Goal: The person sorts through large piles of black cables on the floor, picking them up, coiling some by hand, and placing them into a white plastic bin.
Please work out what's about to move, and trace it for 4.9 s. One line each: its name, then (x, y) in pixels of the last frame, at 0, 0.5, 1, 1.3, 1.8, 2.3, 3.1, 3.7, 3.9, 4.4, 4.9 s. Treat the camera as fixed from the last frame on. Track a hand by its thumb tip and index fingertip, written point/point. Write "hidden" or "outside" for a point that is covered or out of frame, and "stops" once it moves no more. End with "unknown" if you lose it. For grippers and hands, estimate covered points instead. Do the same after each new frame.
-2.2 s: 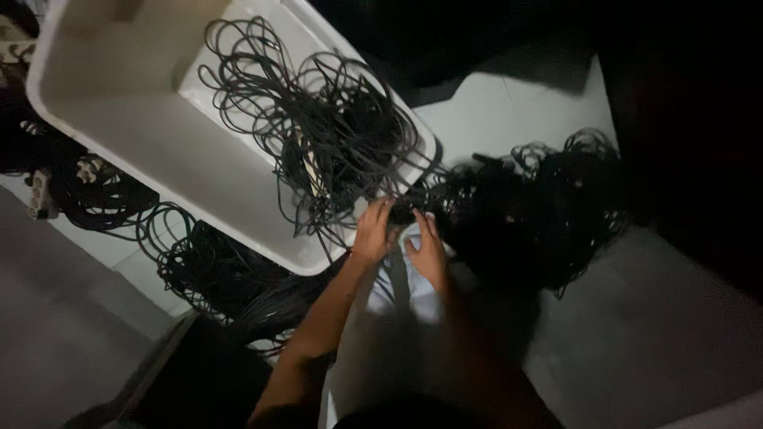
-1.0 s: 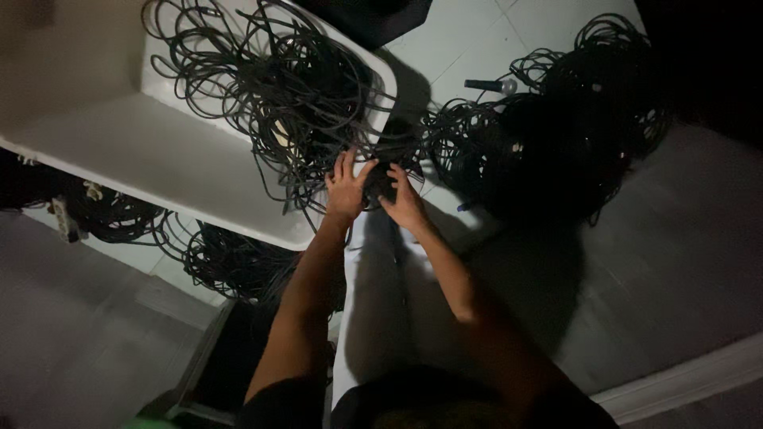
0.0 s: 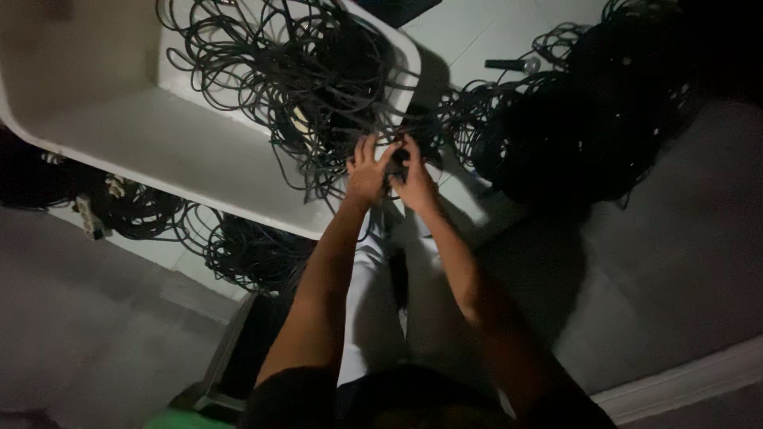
tangled black cable bundle: (352, 125) (357, 124) (356, 129) (355, 128) (356, 128) (354, 129) (353, 112) (361, 113) (360, 113) (360, 114) (360, 122)
left hand: (388, 179)/(397, 143) (376, 177)/(400, 146) (384, 171)/(381, 158) (385, 174)/(381, 162) (379, 177)/(378, 153) (394, 176)/(395, 160) (398, 141)/(403, 132) (420, 155)/(419, 149) (418, 153)/(416, 149) (414, 150)/(414, 145) (406, 155)/(407, 151)
right hand: (389, 177)/(409, 134) (396, 158)/(417, 139) (380, 174)/(393, 176) (383, 174)/(393, 170) (401, 182)/(404, 165) (419, 152)/(432, 126) (433, 153)/(432, 148) (444, 159)/(445, 151) (443, 156)/(444, 155) (434, 155)/(433, 155) (429, 163)/(427, 161)

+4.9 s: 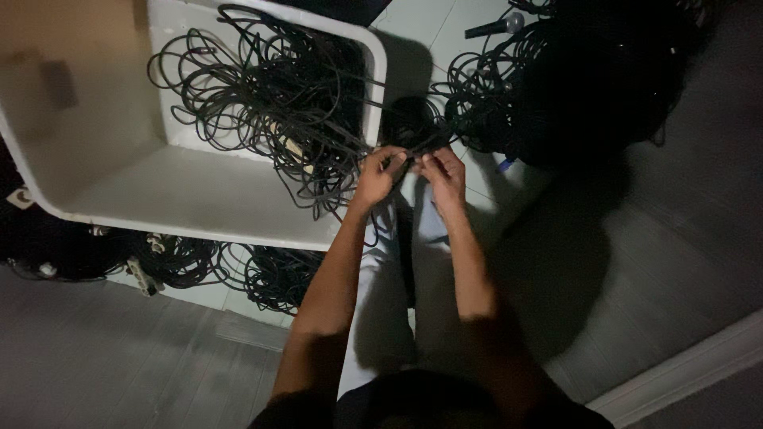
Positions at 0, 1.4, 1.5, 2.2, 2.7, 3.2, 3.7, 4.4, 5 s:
tangled black cable bundle: (351, 138) (354, 162) (354, 162) (358, 165) (319, 152) (335, 159) (337, 162) (326, 164) (314, 161)
left hand: (403, 155)/(403, 152) (367, 189)/(331, 182) (370, 193)/(321, 191) (346, 195)/(370, 196) (262, 175)/(285, 170) (319, 184)/(317, 177) (366, 231)/(370, 222) (282, 191)/(304, 191) (306, 194)/(309, 187)
right hand: (426, 156)/(423, 155) (390, 184)/(405, 182) (392, 197)/(412, 199) (382, 200)/(401, 207) (355, 202)/(358, 159) (346, 235)/(345, 211) (353, 214)/(351, 207) (385, 242)/(395, 231) (297, 184)/(289, 146)

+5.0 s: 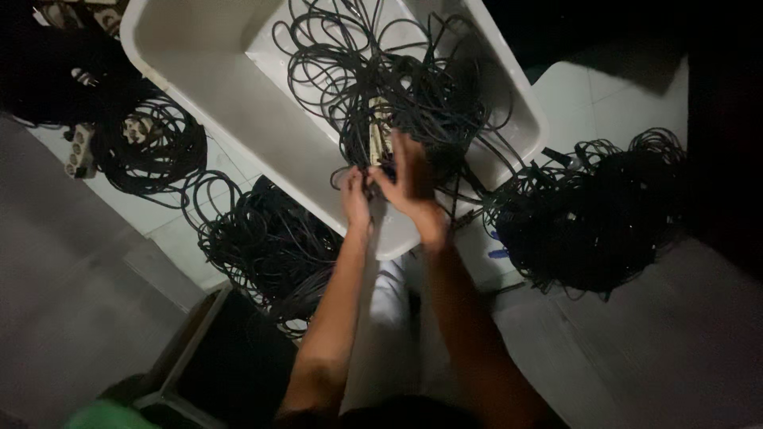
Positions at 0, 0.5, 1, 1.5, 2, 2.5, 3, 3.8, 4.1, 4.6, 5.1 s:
tangled black cable bundle: (381, 149) (424, 166) (410, 175) (408, 168) (406, 170) (424, 179) (425, 195) (445, 240) (470, 276) (504, 302) (520, 309)
left hand: (357, 173)/(358, 167) (449, 216)/(447, 210) (388, 198)/(407, 189) (366, 185)/(381, 196) (343, 196)/(371, 202) (427, 217)/(440, 214) (447, 224)/(438, 221) (460, 232)/(467, 244) (491, 258)/(497, 264) (502, 274)/(513, 280) (518, 266)/(539, 279)
right hand: (376, 169)/(395, 133) (437, 231)/(452, 226) (391, 226)/(407, 207) (402, 201)/(414, 180) (467, 209)/(494, 185) (447, 227)/(459, 219) (439, 253)/(451, 230) (467, 275)/(474, 261) (505, 289)/(489, 276) (544, 294)/(522, 283) (595, 302)/(595, 306)

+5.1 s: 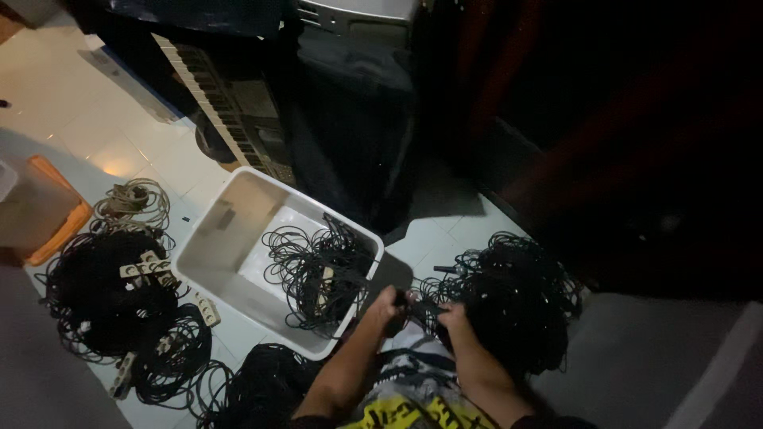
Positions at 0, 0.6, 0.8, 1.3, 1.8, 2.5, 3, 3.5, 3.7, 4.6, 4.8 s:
tangled black cable bundle: (415, 307) (449, 295) (459, 290) (458, 289) (456, 303) (455, 281) (447, 265) (424, 256) (416, 261) (335, 253) (319, 254)
left hand: (400, 282)/(410, 282) (467, 277)/(461, 285) (482, 296)/(469, 301) (479, 297)/(467, 296) (467, 309)/(462, 306) (453, 282)/(445, 291) (445, 251)/(444, 272) (443, 234)/(443, 254) (439, 250)/(449, 252) (326, 217)/(330, 222) (308, 230)/(307, 243)
right hand: (454, 290)/(451, 290) (466, 283)/(458, 282) (463, 279)/(457, 283) (456, 279)/(444, 279) (470, 289)/(456, 285) (471, 270)/(462, 268) (461, 265)/(454, 276) (430, 267)/(429, 278) (414, 277)/(413, 281) (405, 271)/(402, 238) (384, 254)/(375, 215)

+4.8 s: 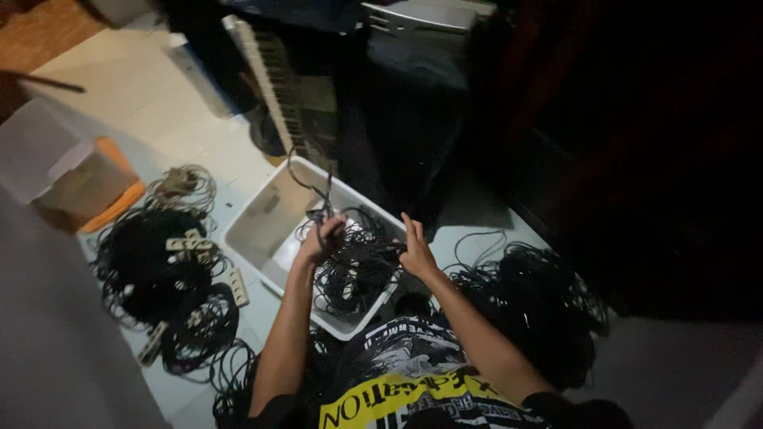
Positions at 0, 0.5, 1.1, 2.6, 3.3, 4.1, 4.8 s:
tangled black cable bundle: (346, 242) (349, 264) (360, 269) (334, 254) (343, 252) (367, 283) (383, 311)
left hand: (340, 216)/(337, 229) (341, 251)/(346, 261) (327, 265)/(339, 269) (279, 252)/(281, 243) (303, 243)/(297, 235) (363, 304)/(364, 302) (402, 333)/(404, 332)
right hand: (407, 253)/(404, 214) (360, 276)/(346, 242) (366, 256)/(365, 247) (335, 238)/(329, 237) (323, 235)/(327, 219) (390, 293)/(397, 279) (404, 317)/(409, 317)

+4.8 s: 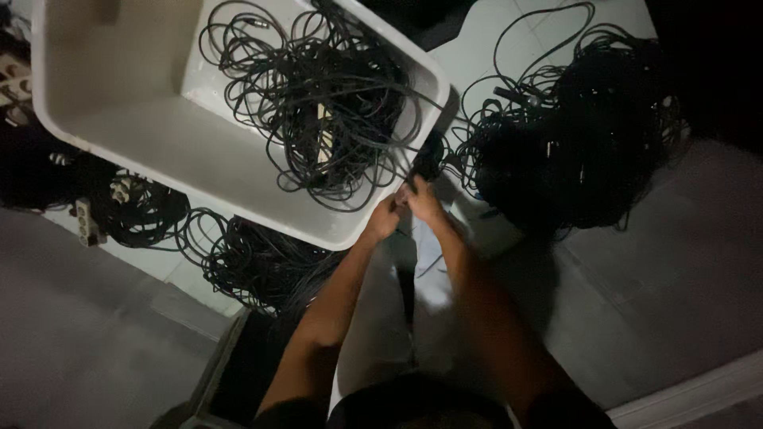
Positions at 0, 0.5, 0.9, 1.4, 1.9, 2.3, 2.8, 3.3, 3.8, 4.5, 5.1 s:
tangled black cable bundle: (364, 149) (365, 146) (366, 152) (340, 142) (304, 109) (291, 97) (317, 104) stops
black cable with connectors: hidden hidden hidden hidden hidden hidden hidden (468, 170) (451, 166) (472, 196) (513, 234)
left hand: (402, 206)/(403, 199) (418, 222)/(425, 206) (380, 201)/(403, 220) (293, 174)/(321, 160) (212, 156)/(223, 129) (232, 157)/(231, 135) (332, 179)/(315, 150) (470, 181)/(469, 165) (433, 147)/(433, 126) (455, 208)/(443, 208) (517, 221)/(499, 216)
right hand: (402, 183)/(408, 176) (384, 190)/(387, 192) (409, 175)/(402, 169) (378, 234)/(380, 241) (269, 128)/(287, 122) (261, 147)/(276, 106) (354, 174)/(370, 138) (458, 176)/(468, 162) (461, 182)/(466, 173) (517, 173)/(510, 177) (557, 236)/(536, 254)

